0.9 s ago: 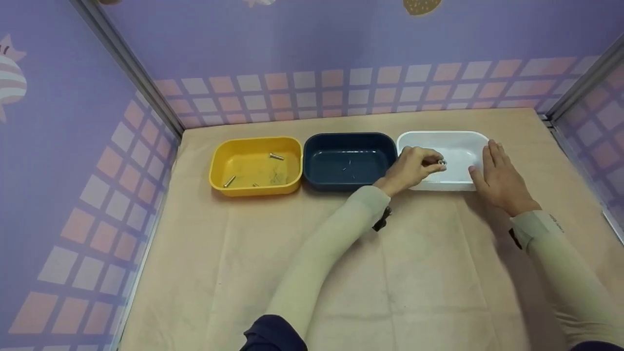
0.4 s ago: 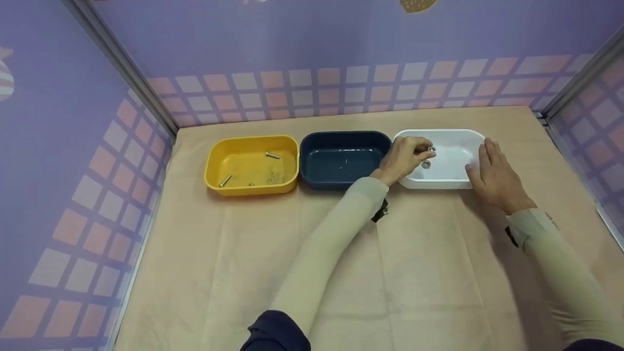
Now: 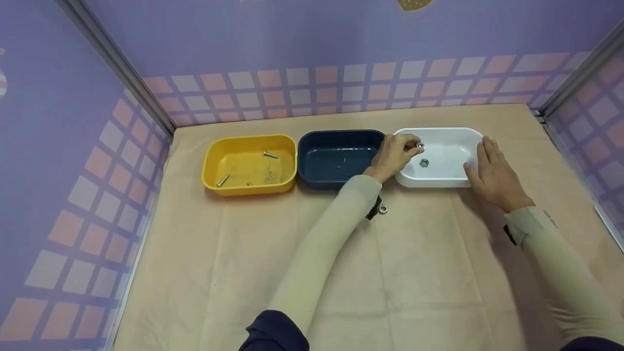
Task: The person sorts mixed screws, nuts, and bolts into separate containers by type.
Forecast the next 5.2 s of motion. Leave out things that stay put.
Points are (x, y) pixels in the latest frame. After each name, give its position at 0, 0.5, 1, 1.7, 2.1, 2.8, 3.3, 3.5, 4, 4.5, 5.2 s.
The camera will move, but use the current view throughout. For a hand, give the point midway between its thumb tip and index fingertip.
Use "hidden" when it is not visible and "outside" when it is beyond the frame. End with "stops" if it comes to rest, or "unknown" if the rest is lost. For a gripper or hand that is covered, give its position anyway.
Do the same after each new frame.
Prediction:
left hand: (419, 142) (415, 139) (412, 141) (407, 148) (400, 156) (396, 180) (387, 197) (384, 200) (383, 206) stops

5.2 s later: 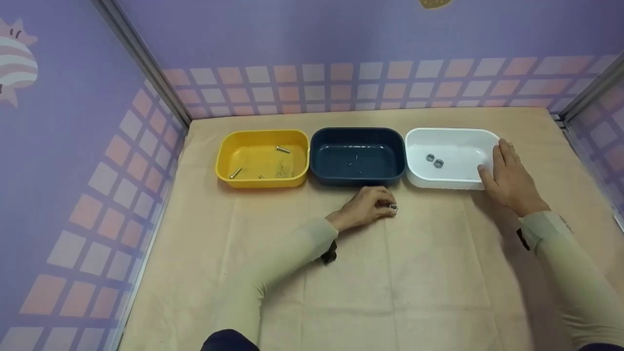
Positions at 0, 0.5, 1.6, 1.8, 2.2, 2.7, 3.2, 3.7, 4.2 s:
silver hex nut: (393, 207) (398, 206) (418, 193) (422, 188) (431, 178) (441, 169) (439, 150) (437, 146) hidden
left hand: (393, 207) (399, 203) (419, 193) (422, 188) (433, 179) (442, 169) (441, 152) (438, 146) (434, 142)

